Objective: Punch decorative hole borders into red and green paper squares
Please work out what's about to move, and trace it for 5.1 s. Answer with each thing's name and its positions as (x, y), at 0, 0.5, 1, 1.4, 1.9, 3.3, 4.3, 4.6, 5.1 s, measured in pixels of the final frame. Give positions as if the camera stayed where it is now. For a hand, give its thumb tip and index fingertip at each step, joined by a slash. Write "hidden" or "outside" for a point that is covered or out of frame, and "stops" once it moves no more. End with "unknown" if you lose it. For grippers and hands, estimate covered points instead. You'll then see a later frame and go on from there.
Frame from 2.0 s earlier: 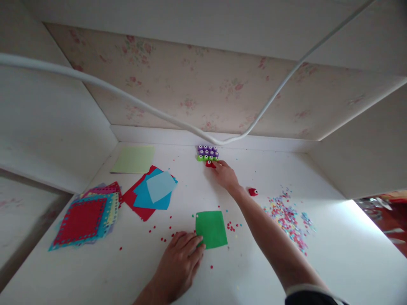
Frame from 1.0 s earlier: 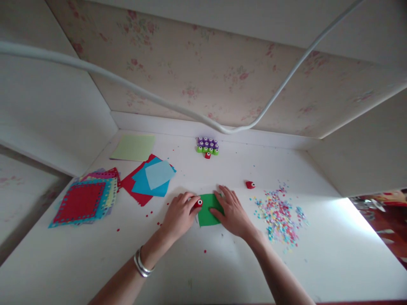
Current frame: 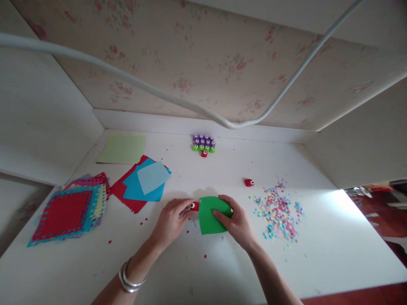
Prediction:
red craft punch: (195, 206) (196, 211) (196, 212) (196, 211) (198, 210) (201, 224) (256, 182) stops
left hand: (192, 210)/(196, 200) (196, 217)/(197, 205) (194, 215)/(196, 206) (195, 215)/(196, 204) (202, 206)/(200, 210) (196, 228)/(201, 213) (192, 225)/(198, 222) (194, 228)/(200, 225) (202, 242)/(208, 229)
right hand: (216, 211)/(218, 198) (212, 221)/(210, 204) (210, 224)/(206, 210) (210, 224)/(205, 209) (211, 224)/(207, 211) (205, 233)/(197, 218) (264, 182)/(264, 179) (225, 172)/(222, 165) (204, 162)/(202, 158)

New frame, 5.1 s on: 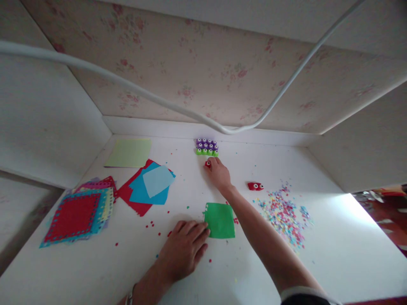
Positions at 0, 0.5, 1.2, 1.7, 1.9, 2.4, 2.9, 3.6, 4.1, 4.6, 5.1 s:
green paper square: (219, 220) (219, 220) (225, 212) (221, 212) (221, 211) (221, 213) (218, 218) stops
red craft punch: (208, 164) (197, 194) (199, 204) (201, 208) (201, 207) (201, 209) stops
left hand: (206, 245)/(213, 232) (194, 219)/(200, 210) (198, 210)/(199, 200) (198, 212)/(200, 202) (198, 212)/(201, 202) (199, 213)/(202, 203) (201, 216)/(203, 205) (199, 216)/(202, 207) (199, 215)/(202, 205) (205, 207)/(206, 204) (205, 207)/(202, 211)
right hand: (207, 165)/(205, 162) (204, 201)/(199, 187) (234, 207)/(235, 202) (229, 206)/(230, 196) (229, 206)/(230, 196) (228, 207)/(228, 196) (223, 213)/(223, 198) (217, 227)/(215, 210) stops

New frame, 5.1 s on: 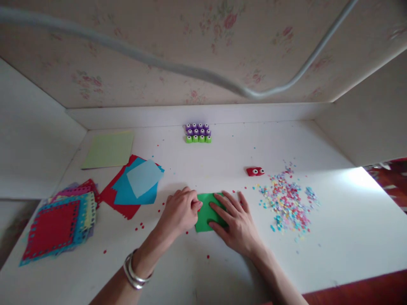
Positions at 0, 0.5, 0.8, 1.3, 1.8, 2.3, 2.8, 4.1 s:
green paper square: (209, 212) (209, 212) (209, 212) (209, 212) (209, 212) (209, 212) (209, 212) (220, 205)
red craft punch: (196, 206) (179, 206) (181, 214) (228, 205) (268, 170) stops
lime green craft punch: (208, 139) (208, 139) (208, 139) (208, 139) (208, 139) (208, 139) (209, 143) (196, 198)
left hand: (198, 202)/(195, 208) (178, 207)/(180, 202) (179, 220)/(181, 205) (199, 238)/(204, 230) (199, 240)/(207, 235) (202, 242)/(211, 233) (201, 241)/(210, 232) (194, 204)/(194, 194)
right hand: (213, 223)/(209, 205) (213, 224)/(209, 206) (213, 225)/(209, 207) (234, 209)/(230, 201) (272, 170)/(270, 168) (233, 158)/(230, 149) (209, 146)/(206, 142) (229, 204)/(234, 187)

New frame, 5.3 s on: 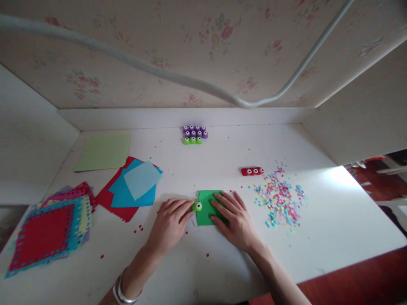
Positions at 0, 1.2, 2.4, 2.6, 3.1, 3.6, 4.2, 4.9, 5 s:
lime green craft punch: (197, 206) (198, 203) (178, 213) (197, 228) (232, 198) (261, 163) stops
lime green craft punch: (199, 141) (199, 141) (199, 141) (199, 141) (199, 141) (199, 141) (199, 141) (197, 183) (197, 183)
left hand: (192, 213)/(194, 202) (204, 201)/(201, 204) (177, 221)/(180, 209) (190, 232)/(197, 219) (204, 239)/(209, 229) (203, 238)/(209, 234) (204, 240)/(213, 228) stops
right hand: (215, 217)/(211, 202) (214, 218)/(210, 203) (215, 221)/(210, 207) (205, 237)/(195, 218) (238, 202)/(232, 194) (262, 162)/(263, 163) (208, 152)/(205, 141) (202, 185)/(191, 176) (208, 190)/(202, 175)

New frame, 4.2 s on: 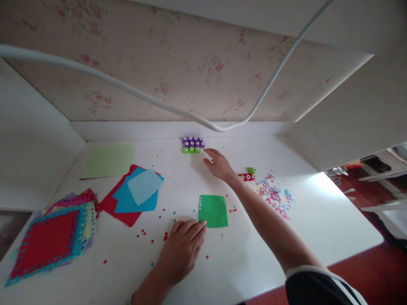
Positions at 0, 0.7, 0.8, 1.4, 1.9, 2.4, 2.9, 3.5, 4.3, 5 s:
green paper square: (213, 211) (213, 211) (213, 211) (223, 206) (220, 198) (220, 200) (220, 201) (220, 202) (214, 212) (211, 213)
lime green craft punch: (197, 150) (196, 187) (196, 187) (200, 190) (201, 196) (202, 198) (203, 199) (204, 201) (201, 213) (199, 214)
left hand: (204, 240)/(212, 229) (203, 242)/(213, 230) (203, 239)/(213, 228) (197, 193)/(201, 187) (198, 198)/(200, 190) (199, 201)/(201, 192) (199, 203)/(202, 194) (201, 205)/(204, 196) (199, 219)/(200, 208) (195, 221)/(197, 212)
right hand: (206, 160)/(203, 150) (201, 189)/(191, 182) (207, 194)/(201, 180) (231, 205)/(231, 196) (228, 196)/(231, 183) (227, 197)/(228, 185) (229, 199)/(230, 186) (227, 200)/(229, 186) (221, 209)/(224, 192) (213, 219)/(211, 204)

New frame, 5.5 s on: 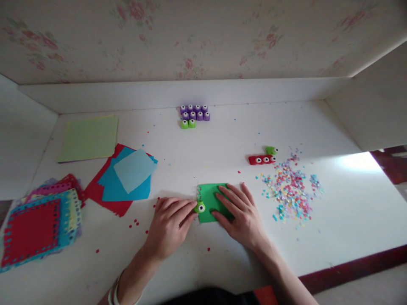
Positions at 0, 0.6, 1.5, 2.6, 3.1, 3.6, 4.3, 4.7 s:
lime green craft punch: (200, 208) (199, 208) (198, 211) (245, 184) (267, 153) stops
lime green craft punch: (192, 124) (192, 124) (192, 124) (192, 124) (192, 124) (192, 124) (189, 158) (186, 206)
left hand: (195, 214)/(197, 204) (199, 212)/(199, 200) (200, 204)/(198, 207) (193, 225)/(194, 212) (192, 223)/(197, 217) (194, 226)/(199, 222) (196, 228)/(205, 220) (180, 217)/(181, 203)
right hand: (217, 212)/(215, 195) (217, 212)/(215, 195) (216, 214)/(214, 198) (246, 184)/(245, 173) (268, 148)/(266, 148) (218, 140)/(216, 133) (192, 161)/(186, 151) (196, 209)/(184, 193)

